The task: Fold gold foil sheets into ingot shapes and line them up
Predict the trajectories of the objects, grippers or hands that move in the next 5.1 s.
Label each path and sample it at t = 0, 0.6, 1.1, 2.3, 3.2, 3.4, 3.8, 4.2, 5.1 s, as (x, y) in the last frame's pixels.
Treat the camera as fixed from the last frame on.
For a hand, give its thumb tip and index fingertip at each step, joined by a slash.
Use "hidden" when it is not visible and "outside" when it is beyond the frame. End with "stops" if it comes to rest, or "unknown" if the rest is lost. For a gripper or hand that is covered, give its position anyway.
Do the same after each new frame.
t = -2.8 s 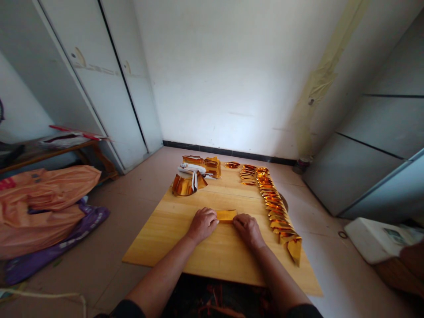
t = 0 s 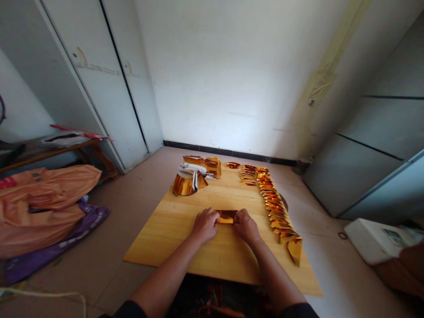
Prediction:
gold foil sheet with white backing: (227, 217) (226, 222) (226, 225) (228, 228) (228, 228) (226, 229) stops
left hand: (214, 224)/(218, 223) (216, 226)/(217, 220) (214, 228)/(219, 226) (220, 227)/(220, 229) (220, 225)/(223, 216) (218, 225)/(222, 220) (221, 226)/(224, 225) (223, 226)/(224, 227) (219, 230)/(226, 229)
right hand: (239, 222)/(235, 223) (236, 229)/(234, 211) (235, 232)/(232, 231) (237, 227)/(237, 232) (239, 224)/(233, 223) (235, 224)/(231, 226) (232, 227)/(230, 226) (234, 230)/(230, 228) (237, 244)/(233, 238)

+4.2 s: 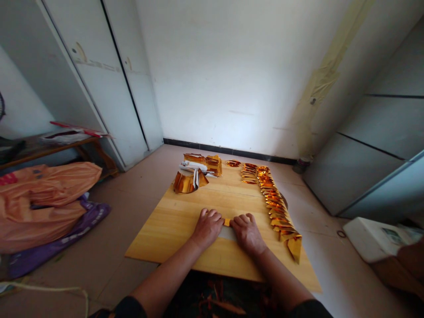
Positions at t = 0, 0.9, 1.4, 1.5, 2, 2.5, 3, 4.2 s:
left hand: (224, 224)/(224, 224) (220, 227)/(227, 227) (222, 239)/(223, 235) (224, 239)/(222, 235) (222, 235)/(223, 235) (223, 237)/(227, 232) (223, 239)/(227, 233) (219, 230)/(221, 230)
right hand: (234, 227)/(230, 226) (237, 242)/(233, 235) (234, 235)/(233, 237) (234, 233)/(233, 236) (234, 229)/(234, 233) (232, 228)/(234, 231) (238, 229)/(234, 229) (230, 236)/(222, 232)

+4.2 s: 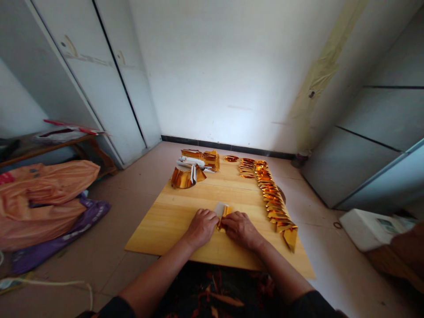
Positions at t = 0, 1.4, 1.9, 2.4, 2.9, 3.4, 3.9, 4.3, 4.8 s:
left hand: (217, 223)/(219, 223) (218, 232)/(220, 227) (220, 226)/(218, 228) (215, 231)/(219, 229) (212, 233)/(219, 227) (213, 233)/(220, 229) (213, 233)/(221, 228) (213, 232)/(220, 229) (221, 229)/(219, 231)
right hand: (227, 228)/(220, 225) (226, 233)/(222, 226) (224, 233)/(221, 224) (223, 221)/(224, 225) (226, 220)/(226, 223) (225, 219)/(226, 222) (228, 218)/(226, 219) stops

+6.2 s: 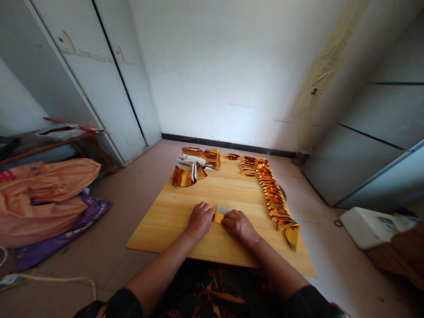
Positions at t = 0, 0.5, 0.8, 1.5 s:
left hand: (212, 214)/(212, 218) (217, 222)/(214, 221) stops
right hand: (223, 223)/(223, 226) (223, 221)/(225, 222) (224, 222)/(226, 226) (230, 216)/(226, 218)

